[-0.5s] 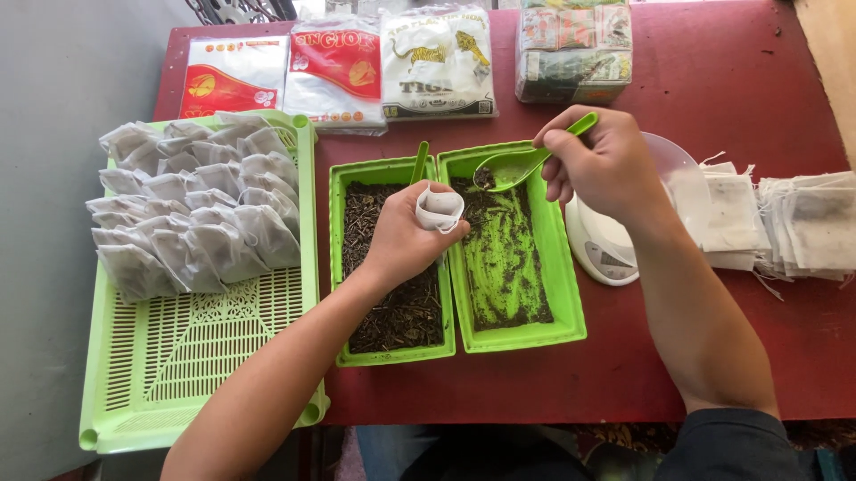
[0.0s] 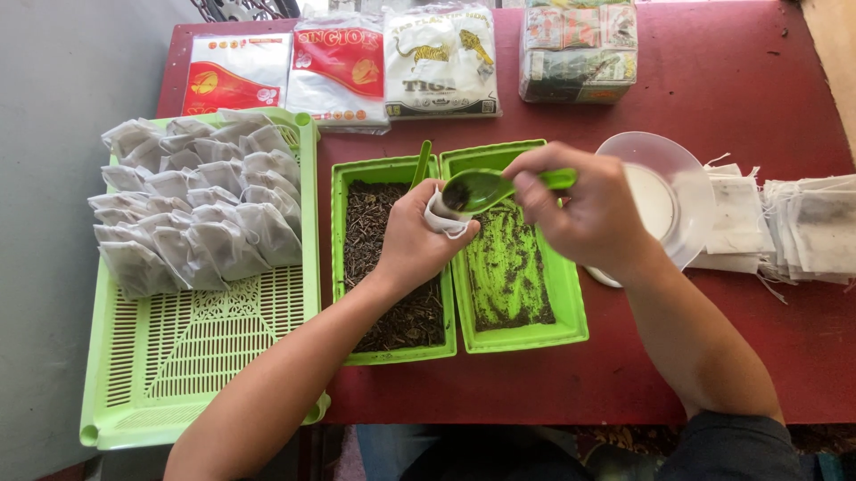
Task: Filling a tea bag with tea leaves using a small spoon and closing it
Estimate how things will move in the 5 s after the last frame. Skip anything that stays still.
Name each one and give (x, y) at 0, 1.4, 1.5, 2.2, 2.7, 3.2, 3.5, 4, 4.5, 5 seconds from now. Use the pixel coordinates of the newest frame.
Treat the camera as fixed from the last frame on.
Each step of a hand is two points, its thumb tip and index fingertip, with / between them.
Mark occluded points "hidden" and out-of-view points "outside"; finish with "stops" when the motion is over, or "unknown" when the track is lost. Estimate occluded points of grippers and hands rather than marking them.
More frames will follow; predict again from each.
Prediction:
white drawstring tea bag: (445, 215) (441, 210) (440, 211) (482, 216) (471, 203) (480, 199) (482, 203) (489, 207) (478, 206) (567, 157)
green plastic spoon: (498, 186) (507, 181) (544, 166) stops
left hand: (475, 230)/(463, 203) (474, 218)/(456, 201) (471, 216)/(454, 198) (503, 265)/(497, 205) (489, 238)/(490, 227) (497, 238)/(491, 220) (491, 228)/(491, 219) (482, 214)/(485, 212) (482, 214)/(478, 204) (592, 199)/(573, 170)
right hand: (522, 174)/(507, 176) (530, 166)/(529, 151) (492, 213)/(483, 196) (516, 195)/(497, 194) (505, 230)/(481, 181) (488, 202)/(489, 205) (484, 217)/(502, 219) (496, 216)/(490, 214) (485, 211)/(467, 216) (584, 159)/(598, 179)

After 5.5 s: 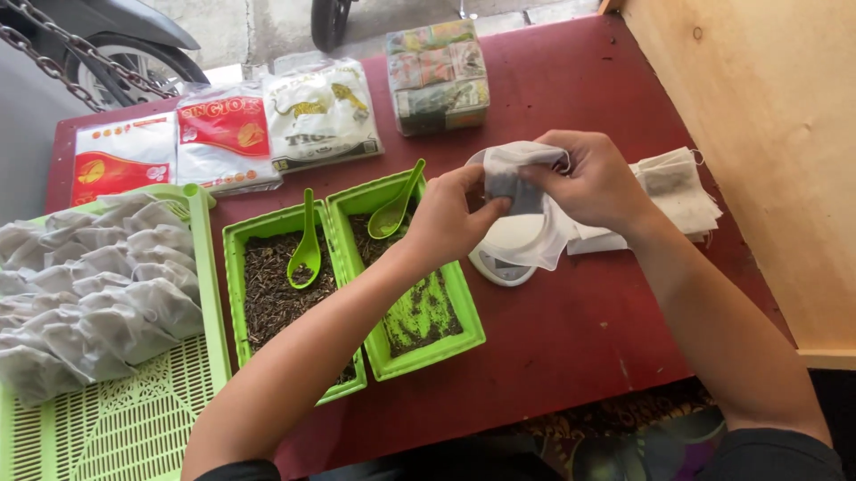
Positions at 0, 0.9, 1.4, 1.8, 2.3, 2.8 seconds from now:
white drawstring tea bag: (516, 176) (493, 169) (499, 183) (498, 183) (495, 185) (501, 190)
left hand: (511, 204)/(499, 193) (480, 179)/(474, 170) (479, 181)/(470, 184) (478, 184)/(468, 175) (487, 175)/(473, 155) (490, 206)/(487, 147)
right hand: (520, 170)/(522, 164) (505, 156)/(502, 138) (516, 157)/(509, 149) (512, 154)/(511, 144) (510, 154)/(512, 149) (487, 187)/(486, 158)

